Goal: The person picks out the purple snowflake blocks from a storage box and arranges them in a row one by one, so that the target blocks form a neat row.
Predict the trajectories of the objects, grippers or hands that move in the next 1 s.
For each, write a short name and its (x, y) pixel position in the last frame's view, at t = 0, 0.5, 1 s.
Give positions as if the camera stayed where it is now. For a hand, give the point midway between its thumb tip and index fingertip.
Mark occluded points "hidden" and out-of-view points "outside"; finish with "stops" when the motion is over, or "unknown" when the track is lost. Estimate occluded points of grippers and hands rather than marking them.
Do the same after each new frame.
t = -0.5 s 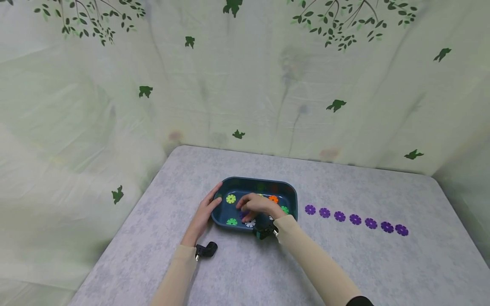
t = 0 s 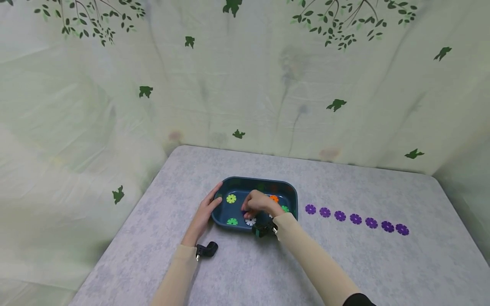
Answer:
purple snowflake block: (245, 212) (250, 199) (306, 190)
right hand: (236, 210) (245, 194) (300, 186)

